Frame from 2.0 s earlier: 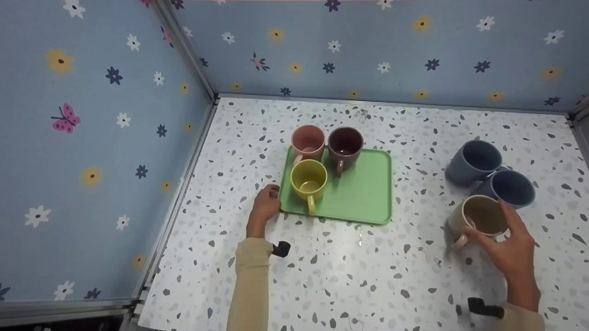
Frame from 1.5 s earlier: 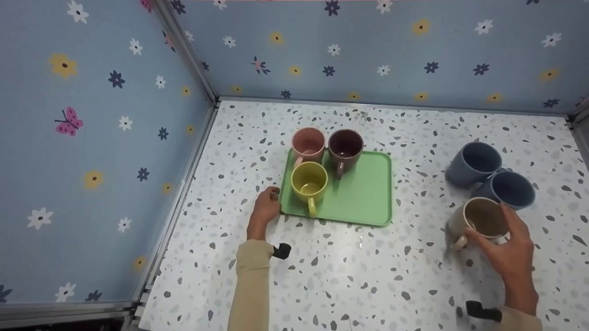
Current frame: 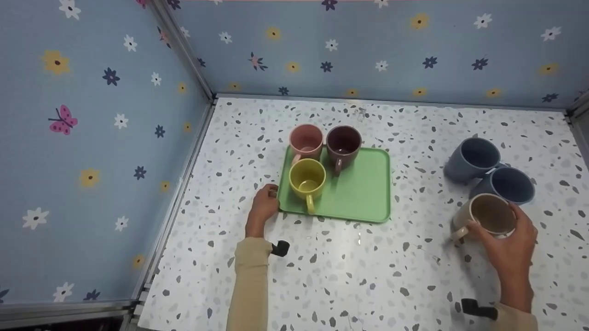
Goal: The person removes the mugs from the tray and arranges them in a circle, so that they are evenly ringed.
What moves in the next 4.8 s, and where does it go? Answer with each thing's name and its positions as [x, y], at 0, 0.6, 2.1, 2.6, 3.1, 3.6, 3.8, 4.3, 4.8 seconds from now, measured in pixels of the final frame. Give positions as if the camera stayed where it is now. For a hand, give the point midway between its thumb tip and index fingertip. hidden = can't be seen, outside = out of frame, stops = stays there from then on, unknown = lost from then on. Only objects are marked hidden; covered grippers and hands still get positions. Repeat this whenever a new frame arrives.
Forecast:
right hand: [484, 208] [484, 208] [461, 180] [433, 170] [404, 165] [373, 165] [364, 166] [344, 168] [323, 176]

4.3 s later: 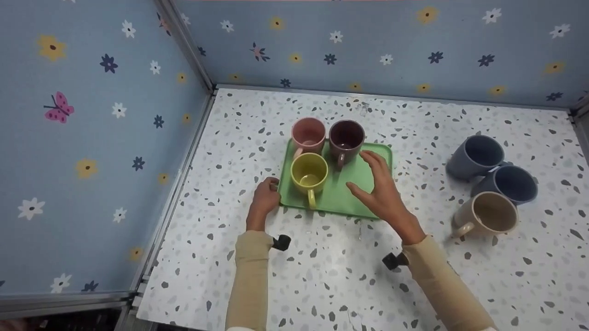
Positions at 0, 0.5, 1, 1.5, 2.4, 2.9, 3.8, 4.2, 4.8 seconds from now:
yellow mug: [309, 173] [309, 173] [309, 173] [309, 173] [320, 178] [334, 181] [365, 178] [382, 179] [398, 180]
right hand: [347, 163] [325, 170] [307, 169] [301, 166] [313, 171] [326, 174] [360, 171] [377, 171] [394, 173]

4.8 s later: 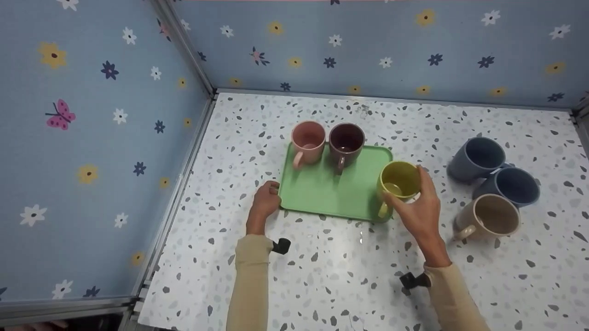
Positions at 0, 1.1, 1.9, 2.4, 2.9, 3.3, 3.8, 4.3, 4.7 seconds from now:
yellow mug: [399, 183] [427, 191] [434, 194] [441, 196] [446, 199] stops
right hand: [395, 176] [423, 181] [431, 184] [438, 186] [443, 189] stops

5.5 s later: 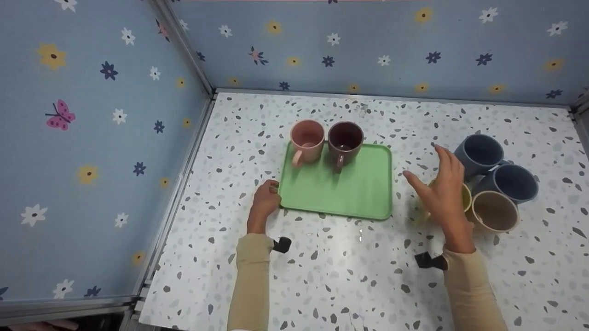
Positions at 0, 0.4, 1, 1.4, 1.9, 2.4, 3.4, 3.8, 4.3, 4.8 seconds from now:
dark maroon mug: [345, 142] [345, 142] [345, 142] [345, 142] [344, 141] [347, 143] [375, 148] [391, 153] [406, 153] [414, 158]
right hand: [414, 156] [395, 144] [359, 135] [344, 135] [338, 133] [339, 134] [370, 137] [386, 140] [402, 141] [411, 145]

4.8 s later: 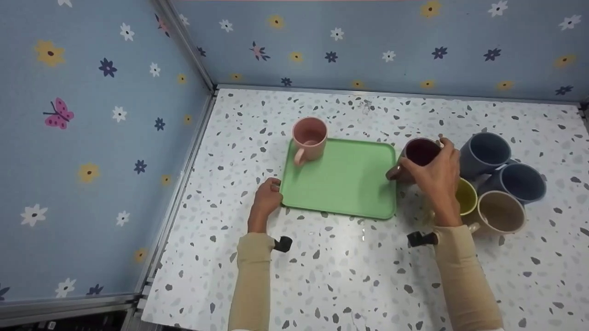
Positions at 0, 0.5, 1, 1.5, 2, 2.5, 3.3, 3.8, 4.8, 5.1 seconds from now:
right hand: [416, 144] [420, 147] [421, 149] [419, 151] [419, 152] [421, 149] [432, 142] [465, 137] [484, 137] [486, 136]

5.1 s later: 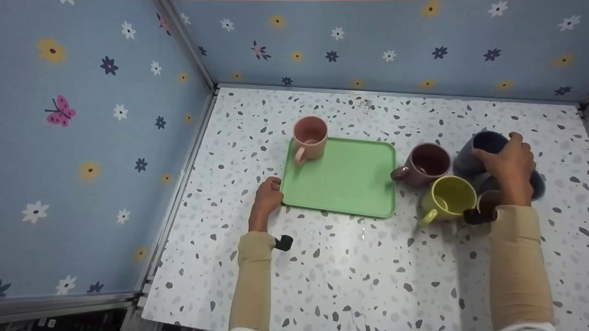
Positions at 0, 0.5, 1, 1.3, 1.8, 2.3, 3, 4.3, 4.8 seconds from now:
right hand: [486, 136] [492, 136] [493, 136] [492, 128] [453, 113] [399, 116] [349, 126] [309, 128] [300, 127]

